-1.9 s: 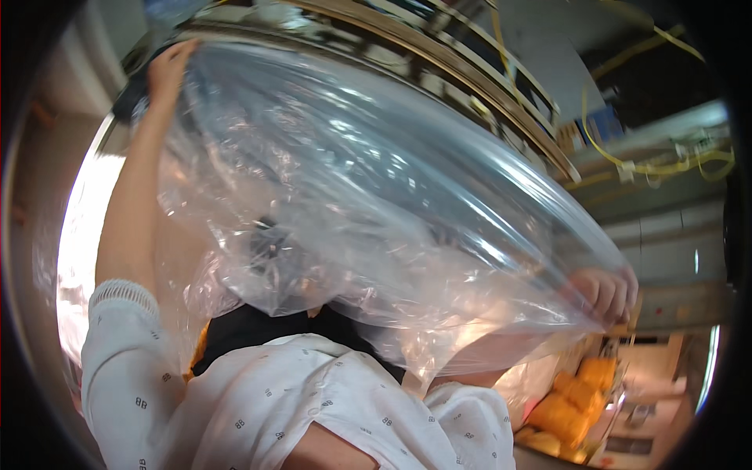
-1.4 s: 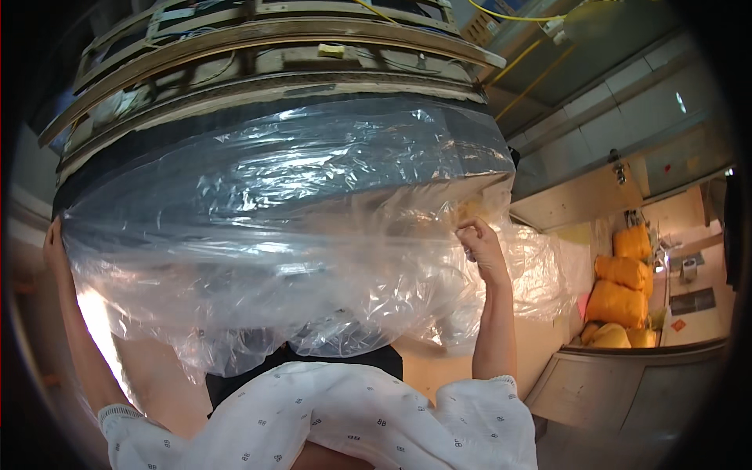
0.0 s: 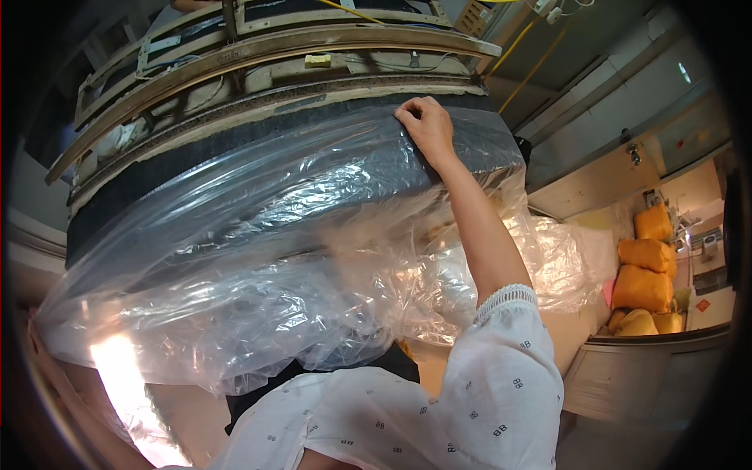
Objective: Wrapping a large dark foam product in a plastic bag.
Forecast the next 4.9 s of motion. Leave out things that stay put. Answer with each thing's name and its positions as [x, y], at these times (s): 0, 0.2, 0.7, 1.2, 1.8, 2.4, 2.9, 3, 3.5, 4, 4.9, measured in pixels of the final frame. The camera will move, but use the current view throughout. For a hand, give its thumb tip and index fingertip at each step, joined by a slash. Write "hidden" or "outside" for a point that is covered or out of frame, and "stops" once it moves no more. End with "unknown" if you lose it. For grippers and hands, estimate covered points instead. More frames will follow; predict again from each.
large clear plastic bag: [288, 253] [292, 254] [276, 237] [282, 232] [264, 231] [258, 240] [277, 277] [278, 278] [332, 292] [352, 285] [357, 277]
wooden press bar of heat sealer: [259, 49] [259, 49] [259, 49] [259, 49] [246, 93] [248, 48] stops
left hand: [43, 335]/[37, 320] [48, 360]/[46, 352] [48, 326]/[47, 314] [73, 202]/[73, 202] [71, 200]/[71, 204] [49, 243]/[43, 235] [56, 384]/[58, 377] unknown
right hand: [401, 113]/[406, 111] [394, 109]/[401, 107] [420, 57]/[418, 57] [433, 79]/[436, 80] [440, 76]/[455, 79] [433, 86]/[435, 91] [339, 170]/[341, 160] [341, 184]/[346, 173] [372, 246]/[363, 224] [382, 252]/[370, 224] [509, 283]/[510, 279]

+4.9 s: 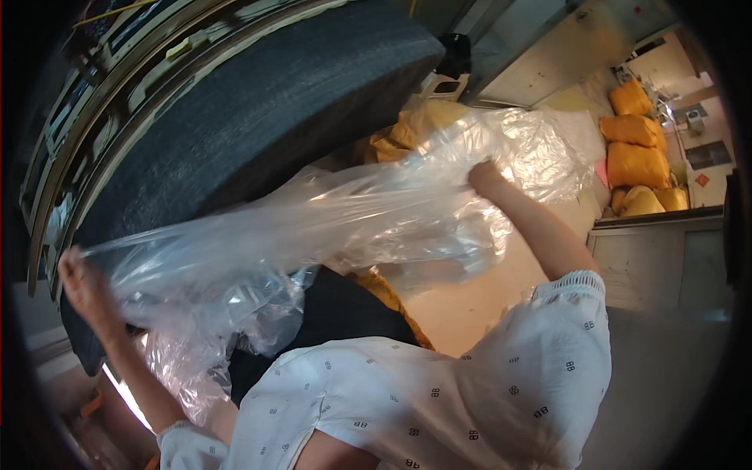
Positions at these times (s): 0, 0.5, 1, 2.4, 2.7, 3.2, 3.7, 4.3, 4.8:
large clear plastic bag: [282, 241] [282, 196] [243, 203] [146, 331] [153, 338] [133, 335] [185, 242] [187, 232] [231, 224]
left hand: [75, 263]/[75, 253] [77, 359]/[79, 362] [75, 349]/[78, 350] [57, 311]/[57, 307] [57, 313]/[59, 308] [59, 305]/[60, 305] [60, 312]/[59, 310] [62, 308]/[60, 305] [75, 357]/[72, 355]
right hand: [476, 184]/[476, 178] outside [373, 12]/[377, 2] [68, 321]/[72, 318] [70, 335]/[76, 336] [83, 298]/[107, 303] [318, 247]/[303, 225] outside [324, 66]/[328, 46]

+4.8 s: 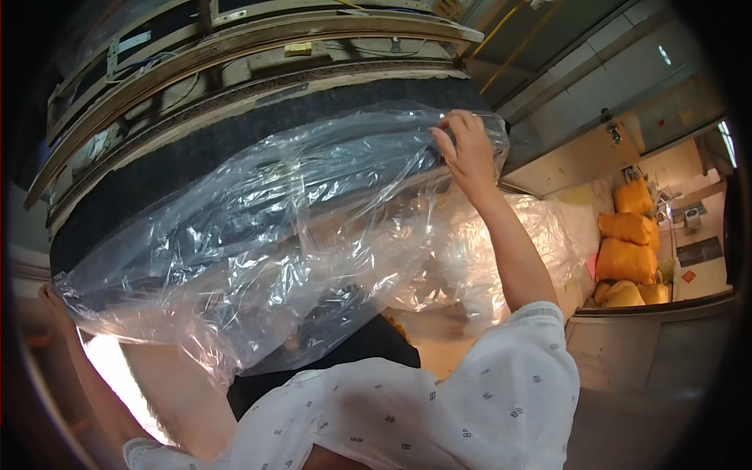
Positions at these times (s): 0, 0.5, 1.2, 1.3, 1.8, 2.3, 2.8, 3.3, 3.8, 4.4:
large clear plastic bag: [294, 235] [289, 228] [289, 234] [288, 235] [293, 249] [268, 228] [273, 205] [272, 203] [271, 210] [315, 222]
wooden press bar of heat sealer: [229, 45] [229, 45] [229, 45] [229, 45] [229, 45] [229, 45] [229, 45] [232, 84] [228, 51] [228, 51]
left hand: [48, 285]/[45, 280] [50, 286]/[47, 285] [33, 301]/[32, 293] [33, 316]/[31, 306] [58, 376]/[57, 367] [46, 245]/[45, 244] [52, 212]/[48, 215] [42, 234]/[47, 230] [33, 269]/[32, 267] [190, 156]/[184, 139]
right hand: [438, 136]/[445, 121] [447, 113]/[452, 112] [424, 125]/[428, 125] [420, 126]/[424, 125] [416, 96]/[416, 90] [444, 74]/[443, 72] [434, 62]/[439, 65] [447, 60]/[453, 66] [515, 135]/[498, 142] [415, 235]/[403, 231]

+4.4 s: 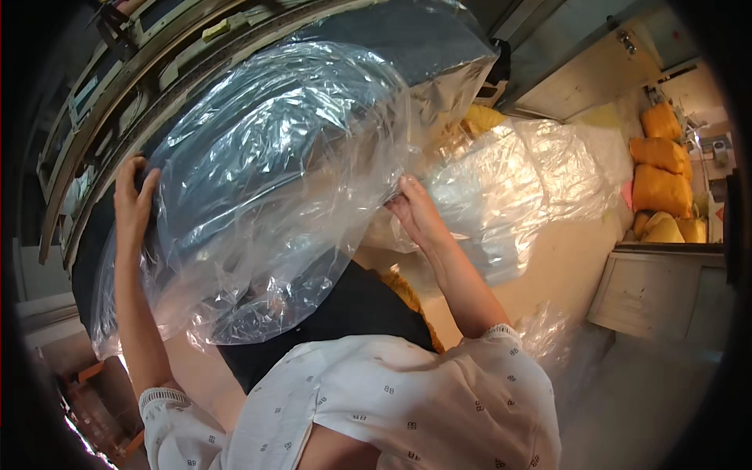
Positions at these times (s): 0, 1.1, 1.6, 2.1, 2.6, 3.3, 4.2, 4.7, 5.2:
large clear plastic bag: [276, 194] [245, 203] [246, 206] [269, 212] [181, 205] [214, 186] [197, 207] [216, 252] [196, 273]
left hand: [147, 170]/[140, 157] [115, 329]/[114, 331] [118, 338]/[116, 336] [156, 373]/[155, 374] [77, 320]/[75, 312] [81, 217]/[84, 223] [81, 310]/[79, 304] [153, 231]/[149, 211] [262, 215]/[264, 211]
right hand: [397, 182]/[386, 179] [326, 56]/[330, 32] [302, 51]/[309, 47] [294, 53]/[299, 45] outside [301, 8]/[318, 2] [302, 54]/[318, 57] [298, 144]/[316, 142] [321, 173]/[317, 178]

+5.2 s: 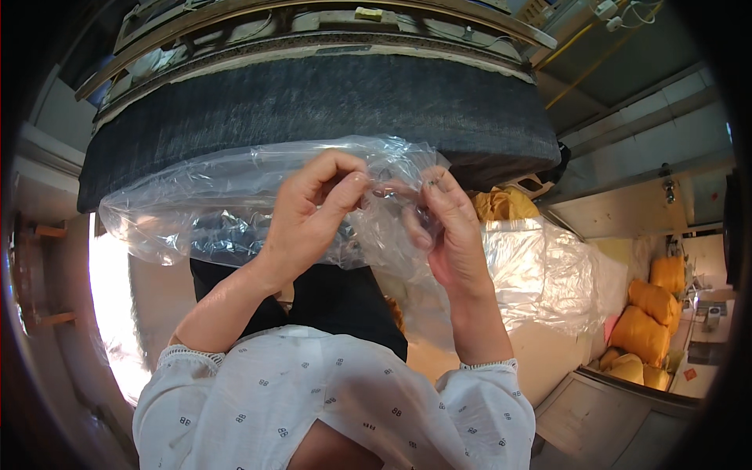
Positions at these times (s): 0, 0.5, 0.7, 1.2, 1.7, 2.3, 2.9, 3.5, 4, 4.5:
large clear plastic bag: [270, 200] [288, 210] [282, 211] [283, 201] [311, 205] [313, 151] [317, 146] [289, 135] [290, 194] [292, 208]
wooden press bar of heat sealer: [294, 2] [294, 2] [294, 2] [294, 2] [294, 2] [294, 2] [281, 23] outside stops
left hand: [368, 187]/[367, 184] [364, 226]/[361, 225] [361, 231]/[353, 230] [342, 225]/[344, 222] [312, 143]/[316, 127] [309, 40]/[304, 44] [310, 38]/[295, 52] [264, 66]/[264, 76] [252, 173]/[247, 153] [299, 123]/[312, 103]
right hand: [432, 182]/[423, 184] [394, 194]/[415, 111] [388, 204]/[380, 116] [389, 179]/[381, 167] [373, 103]/[370, 109] [371, 39]/[374, 39] [381, 34]/[402, 38] [367, 80]/[368, 84] [308, 124]/[310, 104] [319, 176]/[323, 128]

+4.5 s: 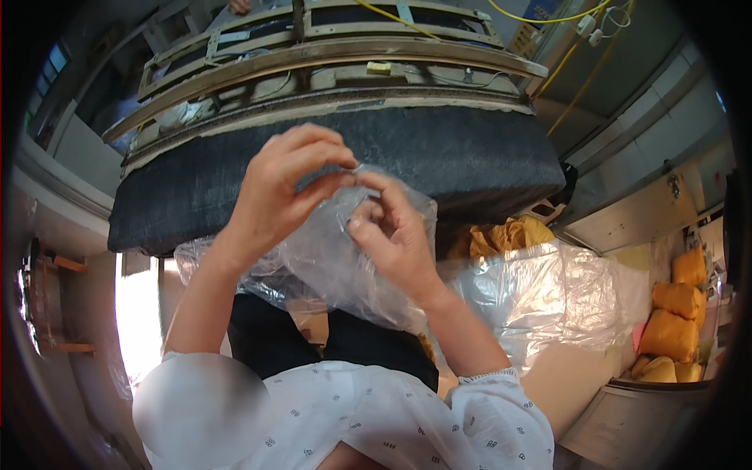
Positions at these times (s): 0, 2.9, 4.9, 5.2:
large clear plastic bag: [335, 253] [358, 219] [216, 225] [263, 236]
right hand: [356, 224]/[357, 182] [529, 132]/[536, 125] [341, 235]/[337, 189] [425, 228]/[423, 162]

